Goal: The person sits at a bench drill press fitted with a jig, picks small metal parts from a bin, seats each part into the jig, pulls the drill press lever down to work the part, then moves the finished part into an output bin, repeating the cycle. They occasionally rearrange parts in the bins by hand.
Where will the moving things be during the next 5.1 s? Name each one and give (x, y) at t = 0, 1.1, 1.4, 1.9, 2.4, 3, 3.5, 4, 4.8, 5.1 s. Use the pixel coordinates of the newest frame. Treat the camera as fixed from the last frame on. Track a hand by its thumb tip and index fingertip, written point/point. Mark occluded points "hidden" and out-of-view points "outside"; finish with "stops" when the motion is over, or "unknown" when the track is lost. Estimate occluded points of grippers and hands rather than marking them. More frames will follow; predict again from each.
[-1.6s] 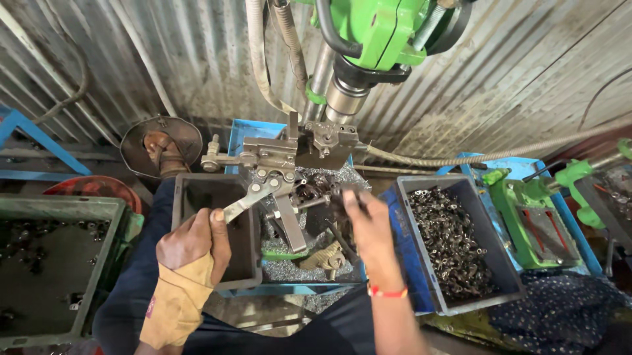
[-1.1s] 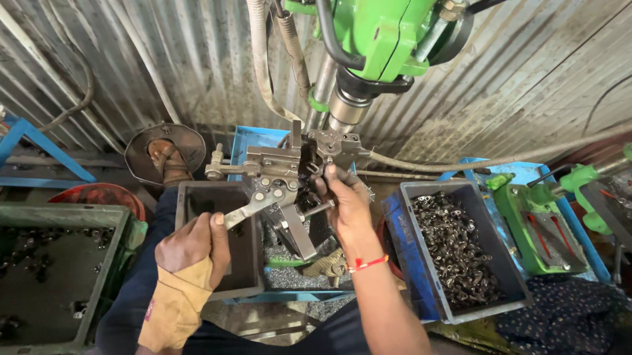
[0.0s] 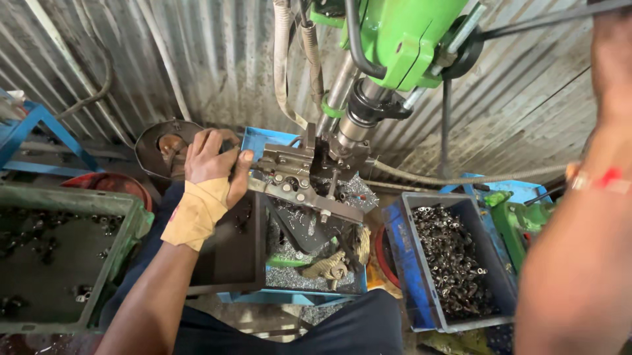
silver jig clamp lever: (259, 185) (256, 187) (258, 186) (257, 208) (256, 207) (256, 207) (255, 208) (253, 204) (257, 185) (256, 184)
black drill press feed handle: (548, 20) (538, 86) (522, 119) (476, 49) (476, 49) (476, 49) (476, 49) (476, 49) (549, 25) (548, 69)
small metal part: hidden hidden hidden (331, 178) (301, 270) hidden hidden hidden hidden hidden
small metal part: hidden hidden hidden hidden hidden (328, 196) (352, 178) (331, 170) hidden hidden
left hand: (248, 156)/(241, 155) (245, 157)/(241, 154) (246, 157)/(242, 150) (232, 219)/(233, 220) (230, 212)/(230, 221) (231, 213)/(228, 224) (231, 211)/(226, 224) (229, 195)/(226, 198) (245, 152)/(238, 150) (245, 151)/(238, 149)
right hand: outside outside/(601, 134) (578, 184)/(531, 174) (353, 170)/(346, 174) (295, 282)/(295, 277) (323, 210)/(328, 195) (349, 190)/(353, 178) (350, 170)/(347, 172) outside outside/(618, 84)

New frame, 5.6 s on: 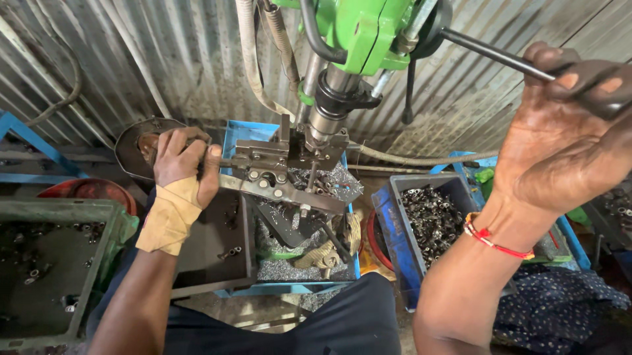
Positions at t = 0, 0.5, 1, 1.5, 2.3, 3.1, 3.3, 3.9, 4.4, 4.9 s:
silver jig clamp lever: (232, 182) (231, 182) (233, 208) (232, 207) (236, 209) (232, 184) stops
black drill press feed handle: (502, 56) (484, 98) (443, 36) (443, 36) (443, 36) (481, 6) outside (505, 47) (505, 60) (437, 20)
small metal part: hidden hidden (317, 173) (309, 249) hidden hidden hidden hidden hidden hidden
left hand: (216, 149)/(210, 148) (216, 149)/(212, 147) (206, 219)/(207, 226) (208, 216)/(205, 231) (213, 222)/(209, 237) (217, 154)/(212, 154) (215, 153)/(212, 149) (215, 154)/(212, 151) (215, 154)/(212, 150) (209, 167)/(211, 153)
right hand: outside/(599, 81) (609, 171)/(562, 135) (341, 165)/(329, 166) (306, 243)/(306, 241) (333, 181)/(328, 173) unknown

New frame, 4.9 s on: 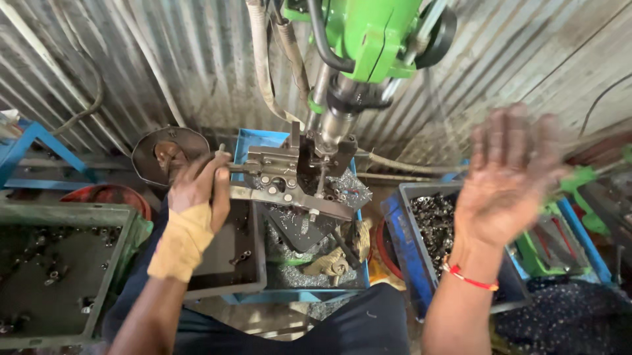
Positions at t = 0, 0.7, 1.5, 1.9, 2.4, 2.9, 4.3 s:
silver jig clamp lever: (242, 193) (242, 210) (242, 211) (243, 211) (245, 187) stops
black drill press feed handle: (444, 44) (444, 44) (444, 44) (444, 44) (444, 44) hidden (486, 90)
small metal part: hidden hidden (339, 200) (317, 170) hidden hidden hidden
left hand: (222, 173)/(224, 159) (216, 215)/(213, 229) (216, 215)/(215, 224) (216, 215)/(212, 231) (230, 155)/(227, 150) stops
right hand: (527, 163)/(503, 156) (343, 218)/(340, 220) (331, 212)/(338, 202) (330, 177)/(329, 168) (436, 89)/(421, 87) unknown

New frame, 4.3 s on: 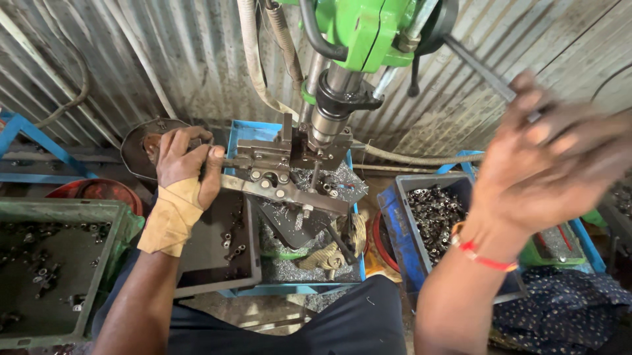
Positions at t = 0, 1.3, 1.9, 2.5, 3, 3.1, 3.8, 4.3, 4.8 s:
silver jig clamp lever: (233, 182) (234, 208) (233, 207) (234, 203) (233, 181) stops
black drill press feed handle: (489, 77) outside outside outside outside outside (522, 35) (528, 56) (507, 62)
left hand: (220, 149)/(216, 147) (207, 218)/(209, 224) (207, 215)/(204, 229) (203, 207)/(203, 204) (219, 145)/(214, 147) (217, 145)/(213, 149) stops
right hand: (629, 163)/(586, 118) (316, 216)/(320, 209) (326, 169)/(320, 165) (326, 166)/(326, 163) (421, 90)/(406, 88) (464, 29)/(427, 26) outside outside outside/(590, 126)

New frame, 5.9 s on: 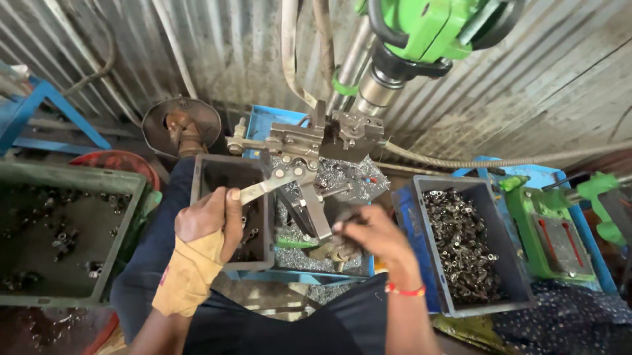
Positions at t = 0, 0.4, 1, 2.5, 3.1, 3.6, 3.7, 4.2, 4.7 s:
silver jig clamp lever: (260, 188) (259, 190) (259, 190) (264, 165) (261, 164) (261, 165) (261, 165) (263, 164) (262, 192)
black drill press feed handle: (508, 18) (508, 18) (508, 18) outside (600, 39) (594, 55) (593, 56) (560, 83) outside
small metal part: hidden hidden (339, 159) hidden hidden hidden hidden hidden (354, 163)
left hand: (234, 193)/(230, 207) (234, 193)/(228, 209) (233, 193)/(227, 210) (251, 129)/(245, 132) (250, 129)/(244, 130) (250, 130)/(244, 131) (250, 130)/(244, 129) (251, 130)/(245, 130) (242, 209)/(239, 203)
right hand: (340, 219)/(335, 214) (325, 205)/(326, 187) (349, 170)/(355, 153) outside outside outside outside outside/(623, 156) (382, 154)/(365, 159)

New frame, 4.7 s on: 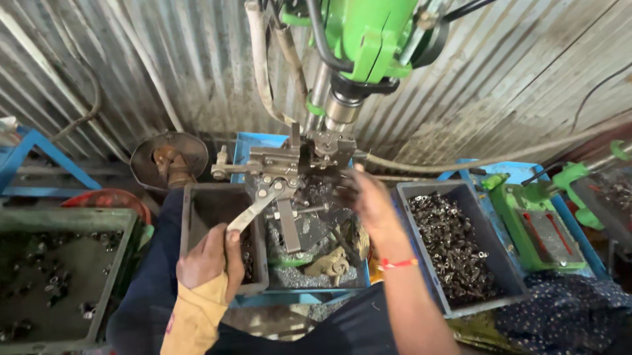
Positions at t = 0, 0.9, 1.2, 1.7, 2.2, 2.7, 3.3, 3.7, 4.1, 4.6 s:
silver jig clamp lever: (249, 214) (244, 213) (244, 212) (243, 212) (247, 189) stops
black drill press feed handle: (469, 9) (469, 9) (469, 9) (469, 9) (469, 9) (507, 7) (506, 47) (503, 57) (496, 61) (454, 47)
small metal part: hidden (319, 194) (326, 193) (319, 171) hidden hidden hidden hidden hidden hidden
left hand: (230, 232)/(227, 226) (221, 217)/(217, 234) (221, 218)/(216, 233) (220, 219)/(215, 236) (237, 156)/(228, 158) (236, 158)/(227, 156) (233, 157)/(225, 157) (233, 158)/(224, 158) (234, 158)/(224, 158) (225, 170)/(223, 159)
right hand: (360, 166)/(346, 173) (305, 209)/(305, 191) (326, 200)/(333, 189) (330, 168)/(330, 166) (441, 87)/(411, 89) outside outside/(586, 91) (630, 129)/(577, 115) (618, 131)/(565, 118) (572, 146)/(535, 109)

